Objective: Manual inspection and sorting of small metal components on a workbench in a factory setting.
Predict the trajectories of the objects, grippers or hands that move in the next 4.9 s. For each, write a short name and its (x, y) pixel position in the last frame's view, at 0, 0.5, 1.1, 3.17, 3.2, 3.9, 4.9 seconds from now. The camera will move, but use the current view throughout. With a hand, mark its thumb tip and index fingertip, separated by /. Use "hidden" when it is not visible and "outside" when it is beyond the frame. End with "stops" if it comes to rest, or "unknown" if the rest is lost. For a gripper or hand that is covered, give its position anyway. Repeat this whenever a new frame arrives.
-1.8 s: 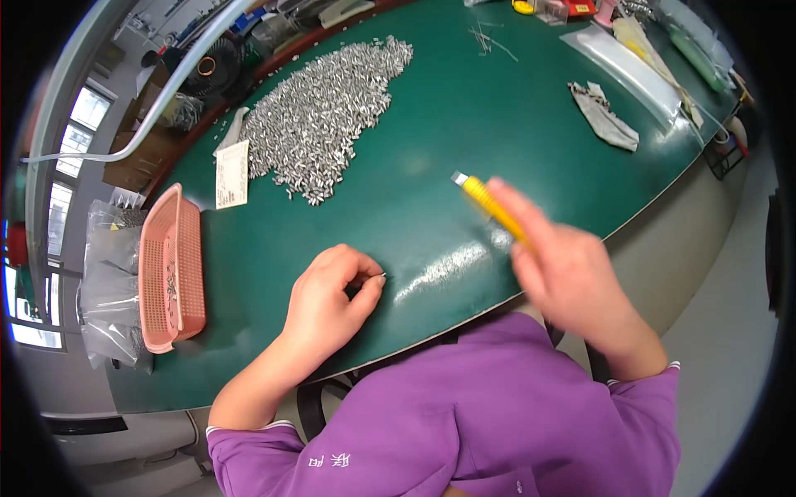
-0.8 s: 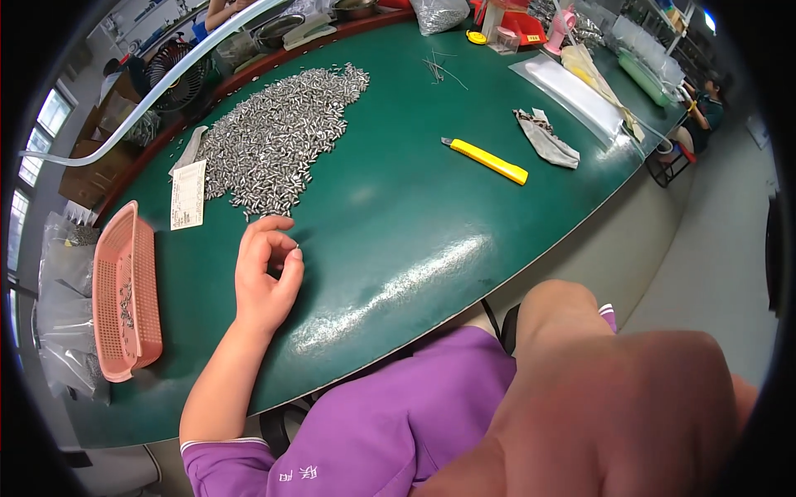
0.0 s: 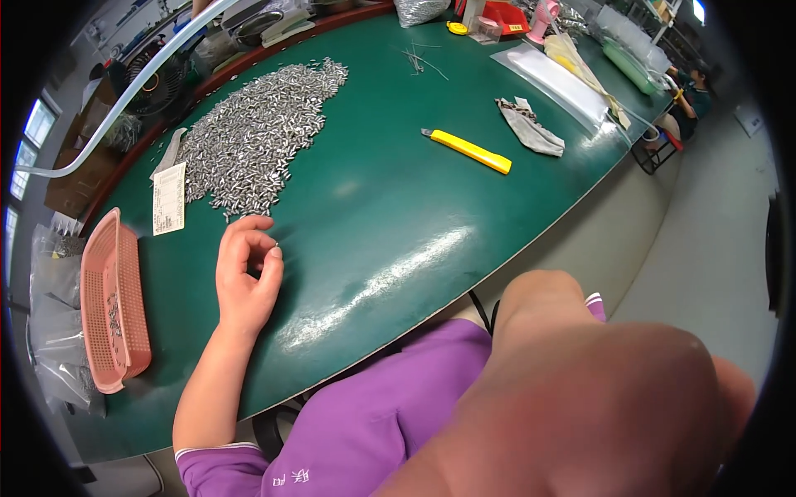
small silver metal pin: (277, 245) (273, 244) (275, 242) (278, 243) (278, 243) (278, 240) (301, 182)
left hand: (273, 250)/(267, 248) (269, 251)/(265, 246) (269, 248)/(266, 245) (275, 249)/(269, 244) (275, 249)/(269, 244) (275, 246)/(268, 242) (200, 225)/(225, 262)
right hand: (625, 213)/(554, 369) (637, 221)/(563, 348) (588, 184)/(523, 312) (401, 139)/(413, 109) (402, 138)/(413, 111) (397, 142)/(384, 115) (308, 184)/(289, 128)

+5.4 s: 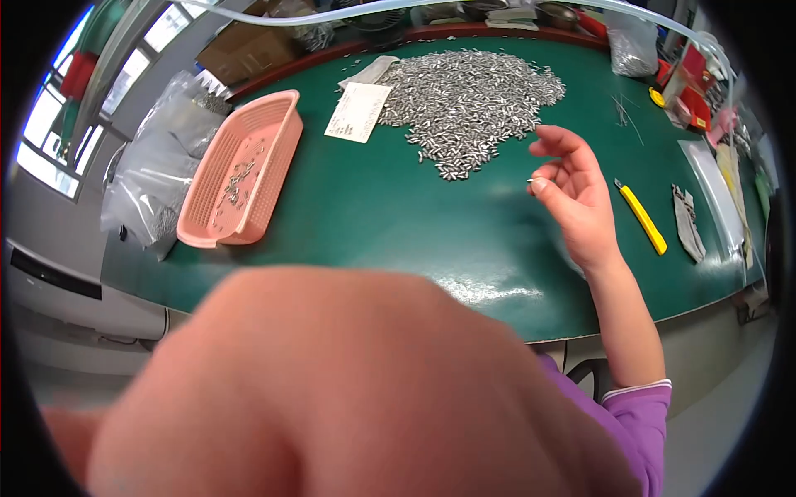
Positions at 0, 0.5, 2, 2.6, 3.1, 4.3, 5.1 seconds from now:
small silver metal pin: (530, 180) (527, 188) hidden hidden (517, 194) stops
left hand: (83, 337)/(239, 442) (79, 270)/(319, 456) (55, 355)/(387, 492) (111, 165)/(331, 359) (408, 40)/(452, 93) (524, 101)/(510, 46) (516, 88)/(507, 50)

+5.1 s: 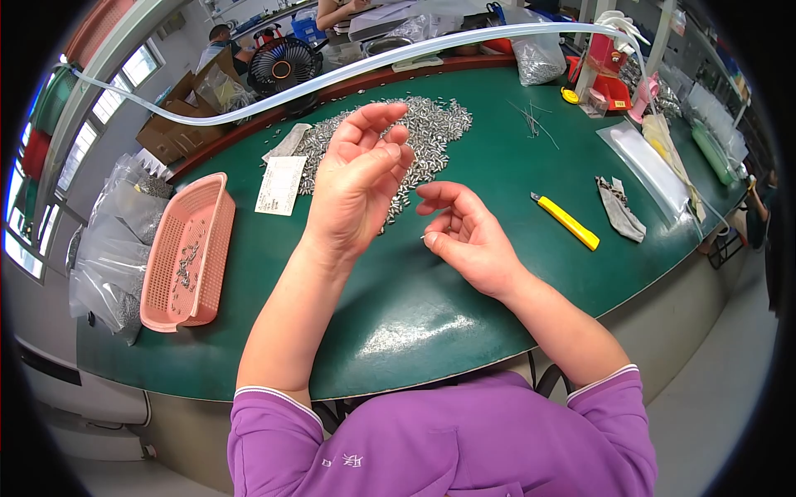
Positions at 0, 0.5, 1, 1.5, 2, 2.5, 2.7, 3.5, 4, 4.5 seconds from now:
left hand: (395, 146)/(385, 107) (381, 138)/(371, 99) (225, 133)/(253, 150) unknown

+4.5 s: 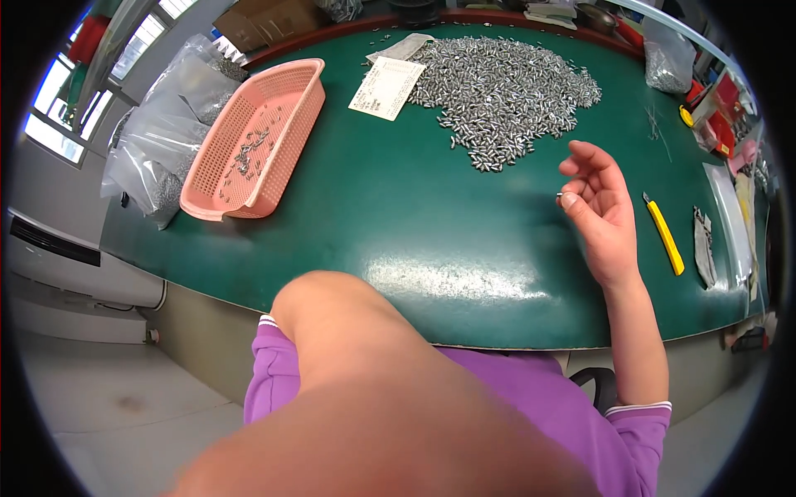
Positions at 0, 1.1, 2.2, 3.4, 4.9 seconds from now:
small silver metal pin: hidden (552, 190) hidden hidden (528, 196)
left hand: outside/(445, 496) (472, 15)/(537, 79) (507, 106)/(531, 146) (441, 67)/(522, 86) (523, 193)/(524, 200)

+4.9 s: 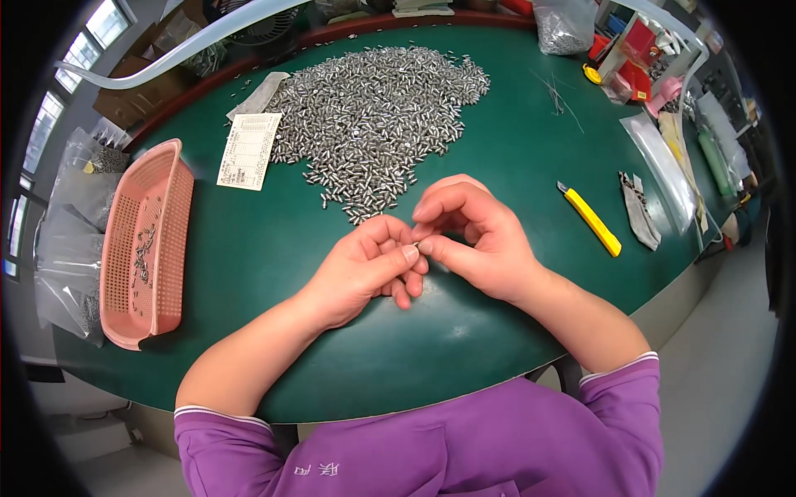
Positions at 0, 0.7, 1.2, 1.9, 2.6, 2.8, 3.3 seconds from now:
left hand: (411, 243)/(416, 246) (397, 229)/(415, 244) (400, 231)/(417, 232) (413, 242)/(424, 230) (419, 234)/(434, 237) (420, 241)/(435, 240) (441, 270)/(453, 273)
right hand: (426, 240)/(421, 214) (458, 193)/(450, 170) (442, 146)/(420, 121) (422, 149)/(384, 147) (430, 121)/(394, 113) (425, 140)/(386, 133) (295, 222)/(260, 210)

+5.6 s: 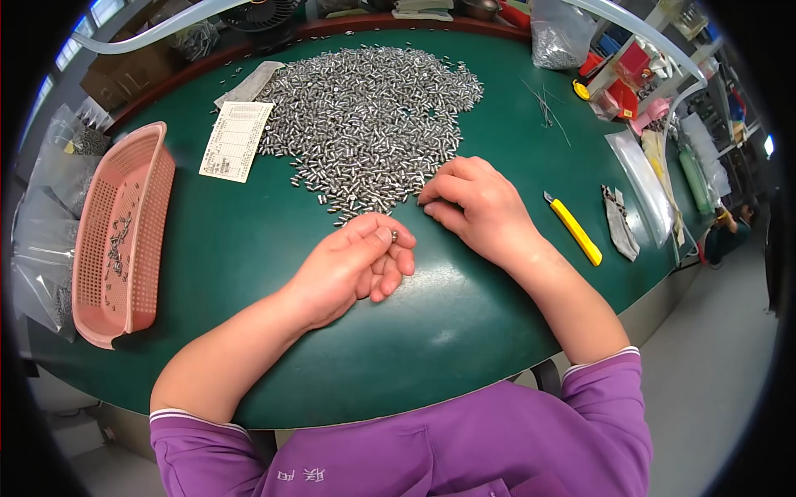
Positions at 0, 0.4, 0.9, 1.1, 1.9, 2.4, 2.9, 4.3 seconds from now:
small silver metal pin: hidden (426, 205) (397, 229) (393, 227) hidden hidden hidden hidden
right hand: (439, 206)/(436, 196) (438, 209)/(440, 200) (422, 215)/(412, 204) (429, 210)/(422, 197) (415, 229)/(412, 220) (439, 197)/(435, 185) (431, 206)/(432, 194) (444, 191)/(440, 182)

